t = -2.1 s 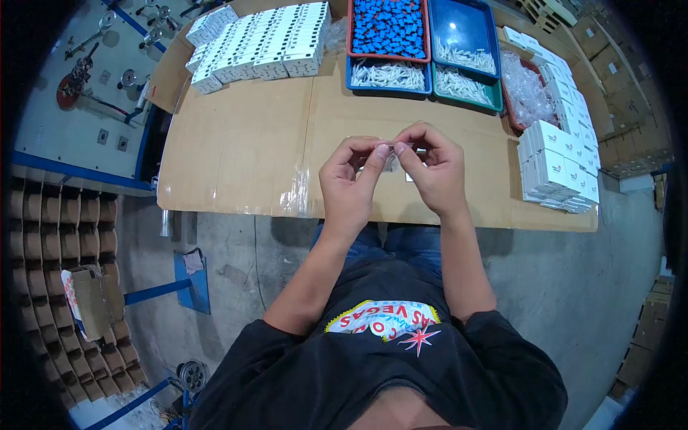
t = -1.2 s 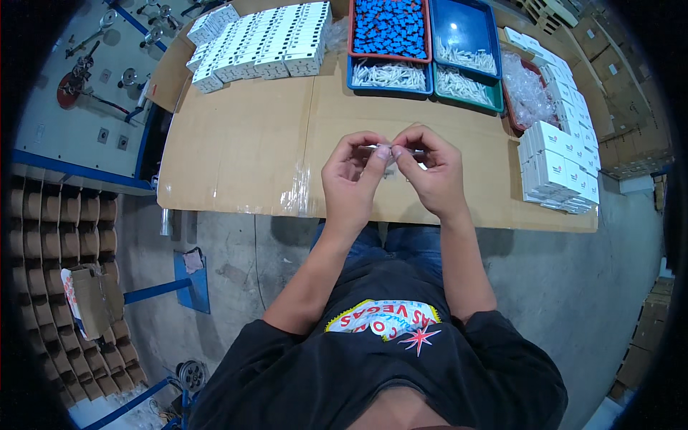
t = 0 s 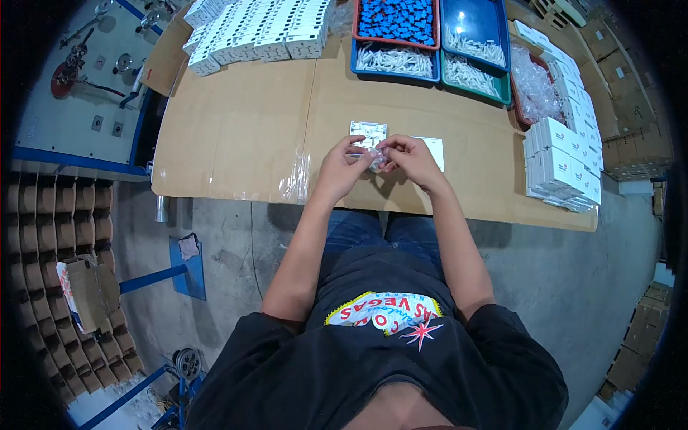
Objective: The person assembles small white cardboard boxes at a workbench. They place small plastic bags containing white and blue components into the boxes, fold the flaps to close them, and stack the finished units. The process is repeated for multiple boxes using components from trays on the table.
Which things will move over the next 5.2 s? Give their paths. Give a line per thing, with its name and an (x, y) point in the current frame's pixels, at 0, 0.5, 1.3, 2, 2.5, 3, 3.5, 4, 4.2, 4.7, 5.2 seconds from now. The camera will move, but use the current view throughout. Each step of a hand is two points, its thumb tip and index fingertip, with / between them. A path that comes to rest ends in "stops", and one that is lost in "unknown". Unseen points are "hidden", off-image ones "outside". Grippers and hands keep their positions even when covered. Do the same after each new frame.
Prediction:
small clear plastic piece: (376, 159) (371, 140) (370, 147) (365, 152) (365, 154) (365, 153) (364, 154) (366, 155) (368, 154) stops
left hand: (369, 154)/(366, 141) (364, 139)/(362, 133) (364, 146)/(357, 143) (356, 155)/(349, 154) (356, 154)/(349, 151) (355, 153)/(350, 150) (358, 154)/(352, 150) (361, 155)/(360, 149) (361, 155)/(362, 151) (372, 174)/(366, 151) (387, 178)/(352, 132)
right hand: (387, 151)/(378, 147) (384, 139)/(379, 136) (381, 148)/(379, 145) (376, 152)/(375, 149) (374, 156)/(372, 152) (371, 157)/(369, 149) (371, 157)/(372, 152) (375, 157)/(376, 155) (377, 158)/(380, 159) (381, 159)/(383, 158) (406, 95)/(405, 91)

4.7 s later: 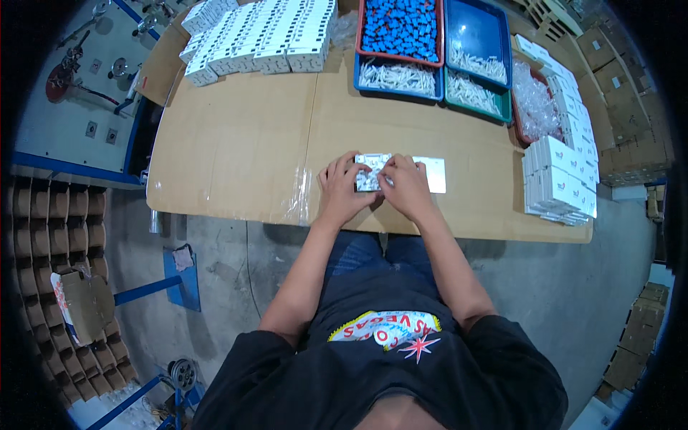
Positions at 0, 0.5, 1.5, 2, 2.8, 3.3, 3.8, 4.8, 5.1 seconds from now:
white square lid: (431, 175) (431, 175) (431, 175) (431, 175) (431, 175) (431, 175) (431, 175) (435, 180) (448, 185)
small blue component: hidden hidden hidden (419, 101) (369, 160) (364, 164) (362, 162) (364, 161) (380, 163)
left hand: (374, 194)/(368, 171) (388, 198)/(354, 151) (389, 201)/(358, 157) (390, 198)/(358, 151) (377, 194)/(354, 153) (379, 194)/(355, 154) (373, 192)/(356, 155) (377, 193)/(362, 157) (343, 164)/(375, 153)
right hand: (383, 179)/(385, 177) (409, 113)/(408, 109) (434, 1)/outside (420, 103)/(422, 98) (369, 169)/(370, 152) (368, 169)/(366, 155) (365, 177)/(363, 158) (445, 175)/(452, 166) (472, 172)/(447, 158)

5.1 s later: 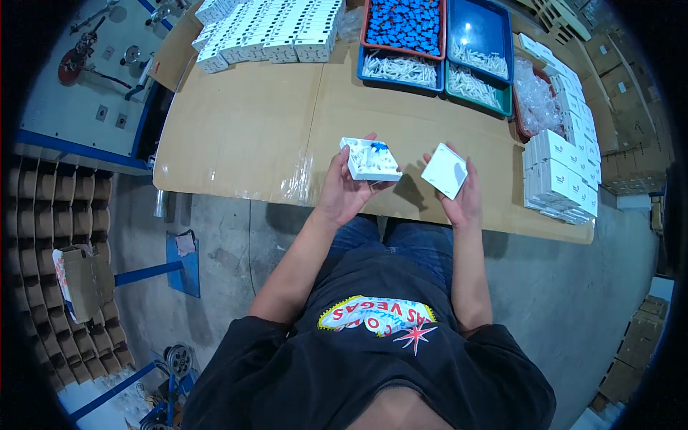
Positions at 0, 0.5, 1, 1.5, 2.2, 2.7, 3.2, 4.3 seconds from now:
white square box base: (371, 159) (378, 172) (380, 180) (380, 181) (376, 178) (377, 187) (375, 182) (368, 185)
white square lid: (445, 171) (446, 170) (398, 176) (388, 178) (385, 179) (382, 181) (382, 150) (372, 175)
small blue component: (378, 146) (393, 163) hidden hidden hidden hidden (394, 189) (389, 196)
left hand: (342, 145)/(375, 137) (355, 154)/(388, 154) (366, 161)/(396, 163) (369, 163)/(394, 167) (368, 171)/(390, 172) (345, 153)/(390, 161) (343, 159)/(390, 165) (340, 161)/(380, 162)
right hand: (470, 160)/(445, 146) (474, 154)/(437, 138) (384, 197)/(394, 158) (375, 206)/(379, 165) (375, 201)/(375, 162) (376, 206)/(373, 164) (381, 139)/(365, 139) (365, 172)/(357, 168)

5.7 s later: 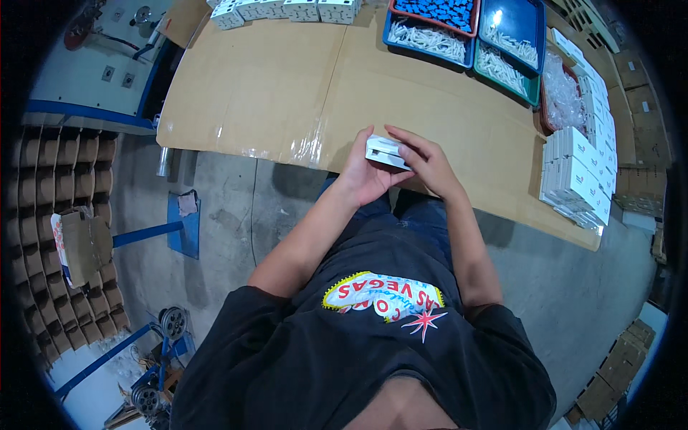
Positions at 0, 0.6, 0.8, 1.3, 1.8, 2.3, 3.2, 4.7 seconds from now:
white square box base: (386, 157) (400, 142) (396, 145) (401, 149) (402, 154) (404, 154) (405, 146) (401, 143)
white square lid: (388, 146) (404, 133) (400, 136) (404, 141) (405, 146) (406, 146) (408, 137) (404, 135)
left hand: (370, 125)/(403, 136) (395, 144)/(394, 123) (397, 151)/(393, 130) (397, 156)/(397, 134) (387, 155)/(397, 137) (386, 156)/(399, 138) (396, 153)/(400, 130) (396, 152)/(394, 127)
right hand: (396, 154)/(388, 133) (411, 158)/(409, 142) (407, 160)/(406, 142) (410, 162)/(408, 135) (413, 164)/(408, 138) (414, 165)/(410, 139) (413, 159)/(413, 134) (409, 159)/(413, 136)

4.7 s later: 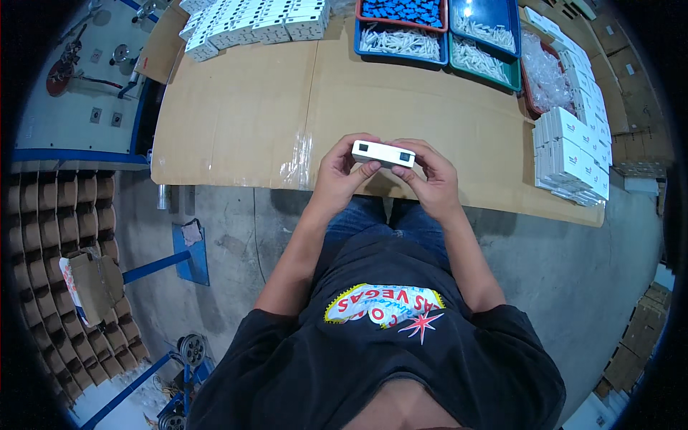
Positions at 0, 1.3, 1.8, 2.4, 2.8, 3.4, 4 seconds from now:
white square lid: (385, 147) (384, 148) (393, 143) (410, 149) (411, 146) (392, 148) (391, 156)
left hand: (380, 165)/(374, 140) (362, 145)/(389, 148) (364, 144)/(394, 151) (373, 152)/(400, 159) (377, 154)/(405, 164) (370, 153)/(394, 154) (376, 156)/(397, 151)
right hand: (393, 171)/(394, 147) (373, 183)/(382, 132) (374, 179)/(388, 128) (382, 166)/(393, 137) (386, 158)/(394, 141) (373, 187)/(393, 127) (375, 200)/(392, 132)

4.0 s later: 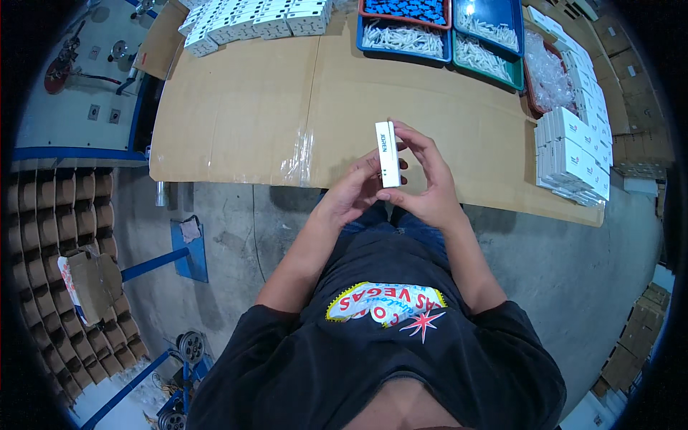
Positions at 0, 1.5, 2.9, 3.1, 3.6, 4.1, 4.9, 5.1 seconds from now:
white square box base: (387, 155) (389, 158) (383, 126) (382, 77) outside outside outside hidden
white square lid: (394, 154) (391, 148) (387, 107) (392, 60) outside hidden hidden hidden
left hand: (380, 153)/(400, 148) (387, 163)/(377, 137) (344, 124)/(347, 112) (359, 109)/(360, 107) (409, 90)/(394, 100) (402, 79)/(389, 93) (408, 83)/(402, 99) (411, 86)/(403, 100)
right hand: (379, 198)/(397, 129) (405, 166)/(408, 145) (395, 136)/(397, 122) (398, 87)/(398, 72) outside outside outside outside

